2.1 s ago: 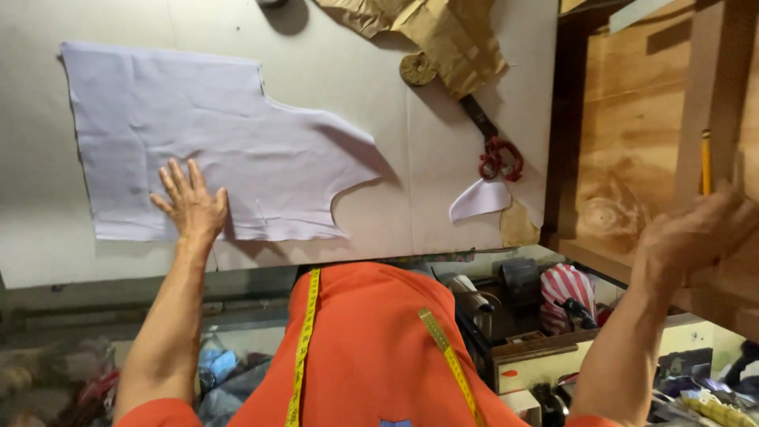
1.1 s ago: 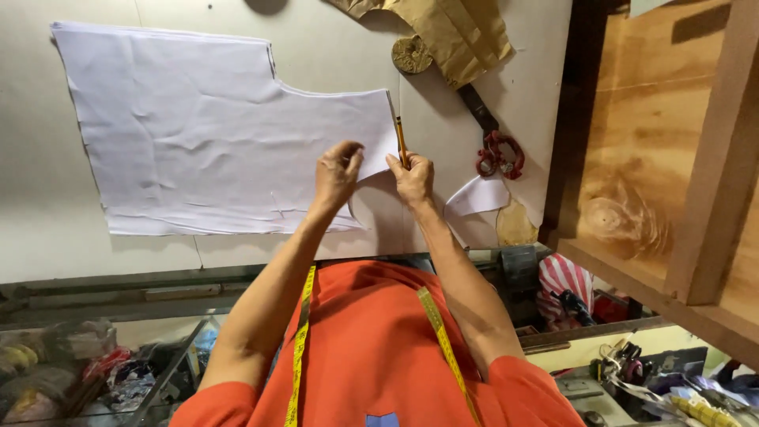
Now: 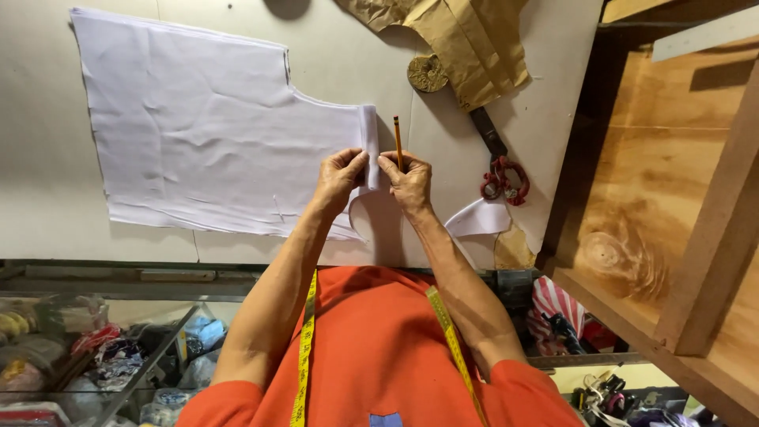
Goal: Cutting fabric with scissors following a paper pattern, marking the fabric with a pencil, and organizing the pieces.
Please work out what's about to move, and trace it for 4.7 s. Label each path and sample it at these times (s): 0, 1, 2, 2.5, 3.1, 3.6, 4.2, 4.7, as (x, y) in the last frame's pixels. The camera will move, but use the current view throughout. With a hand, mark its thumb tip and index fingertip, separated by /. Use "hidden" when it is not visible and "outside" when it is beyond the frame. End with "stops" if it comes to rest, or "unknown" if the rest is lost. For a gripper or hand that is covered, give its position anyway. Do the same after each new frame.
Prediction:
yellow pencil: (398, 145) (453, 160) (406, 157) (408, 158) (393, 148) (393, 147) (401, 145) (406, 143)
left hand: (369, 152)/(371, 155) (358, 154)/(363, 156) (353, 155)/(358, 156) (355, 154)/(360, 155) (369, 155)/(371, 158) (372, 154)/(374, 155) (353, 153)/(349, 138) (356, 163)/(366, 154)
right hand: (378, 157)/(381, 155) (442, 144)/(418, 157) (380, 145)/(378, 151) (386, 142)/(384, 152) (374, 163)/(382, 155) (377, 162)/(384, 159) (377, 159)/(387, 166) (378, 160)/(393, 161)

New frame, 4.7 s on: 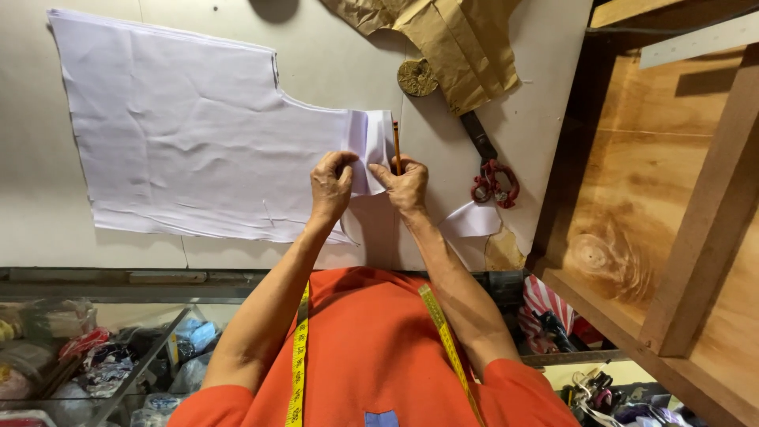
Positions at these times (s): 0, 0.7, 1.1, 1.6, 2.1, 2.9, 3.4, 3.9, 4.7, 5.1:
yellow pencil: (397, 148) (420, 173) (420, 174) (372, 163) (390, 151) (392, 148) (432, 166) (429, 167) (370, 172) (365, 170)
left hand: (348, 169)/(357, 160) (369, 161)/(348, 162) (345, 166)/(339, 160) (335, 162)/(332, 163) (340, 164)/(338, 161) (359, 162)/(353, 158) (353, 169)/(374, 148) (353, 172)/(373, 148) (334, 173)/(333, 157) (336, 174)/(333, 153)
right hand: (370, 165)/(385, 166) (400, 156)/(397, 163) (394, 159)/(393, 162) (345, 159)/(349, 160) (369, 153)/(362, 163) (378, 160)/(382, 159) (411, 148)/(404, 155) (410, 148)/(404, 155) (342, 165)/(345, 167) (335, 162)/(338, 164)

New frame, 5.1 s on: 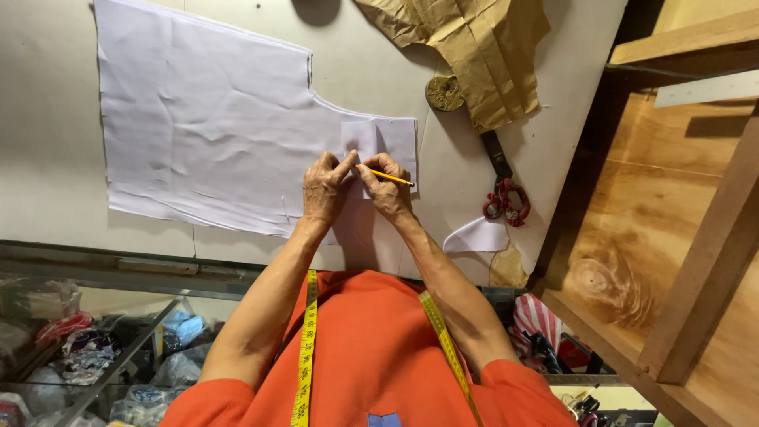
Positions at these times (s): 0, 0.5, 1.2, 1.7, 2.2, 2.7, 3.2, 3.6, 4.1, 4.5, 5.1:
yellow pencil: (385, 176) (444, 181) (431, 170) (432, 190) stops
cut lavender fabric bodice piece: (225, 130) (224, 135) (237, 130) (230, 139) (235, 148) (243, 153) (234, 158) (230, 155) (232, 152) (234, 157) (244, 152)
left hand: (355, 176)/(355, 155) (349, 177)/(350, 149) (129, 176)/(81, 175) (136, 178)/(117, 177) (135, 182)/(121, 180) (142, 185)/(133, 182) (130, 206)/(122, 208) (116, 205)/(108, 222) (124, 204)/(122, 204) (131, 194)/(122, 201) unknown
right hand: (359, 165)/(361, 167) (424, 172)/(417, 181) (420, 198)/(433, 182) (339, 205)/(357, 183) (353, 205)/(384, 208) (352, 205)/(360, 209) (347, 230)/(364, 225) (347, 233)/(354, 237) (345, 235)/(349, 238) (344, 225)/(352, 234) (345, 213)/(362, 232)

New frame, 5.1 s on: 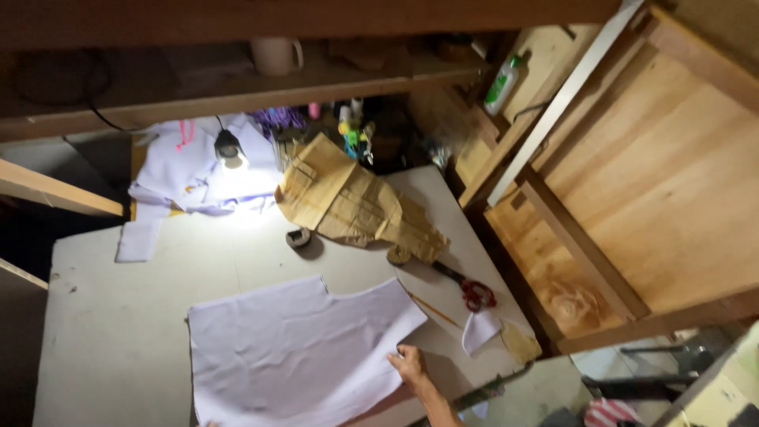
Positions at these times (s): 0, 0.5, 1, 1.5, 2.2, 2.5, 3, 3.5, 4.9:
cut lavender fabric bodice piece: (299, 351) (301, 334) (374, 346) (449, 266) (426, 174) stops
right hand: (386, 355)/(406, 358) (385, 307)/(378, 302) (415, 308)/(408, 302) (464, 225)/(469, 229) (424, 194)/(422, 193) (420, 200)/(416, 187) (346, 312)/(340, 300) (268, 425)/(258, 397) outside

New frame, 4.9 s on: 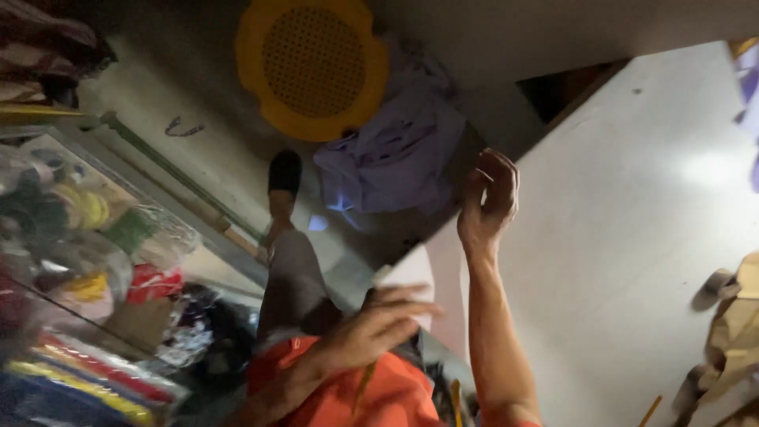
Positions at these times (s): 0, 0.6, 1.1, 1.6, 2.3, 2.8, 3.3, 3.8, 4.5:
large lavender fabric sheet: (397, 148) (397, 148) (397, 148) (418, 138) (432, 160) (560, 77) outside outside outside
left hand: (410, 316)/(433, 306) (261, 276)/(269, 271) unknown
right hand: (481, 169)/(487, 150) (386, 178)/(389, 181) (433, 126)/(465, 135) (406, 178)/(412, 171) (521, 209)/(523, 184) unknown

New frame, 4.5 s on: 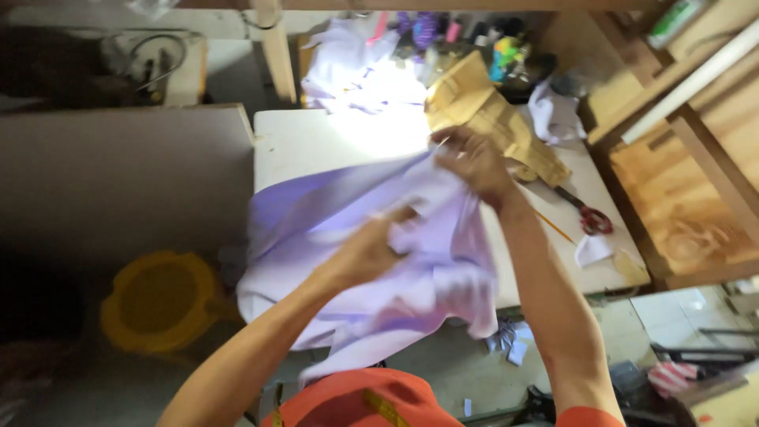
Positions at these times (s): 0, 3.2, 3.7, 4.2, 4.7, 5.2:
large lavender fabric sheet: (368, 261) hidden (417, 233) (476, 184) (448, 225) (431, 235)

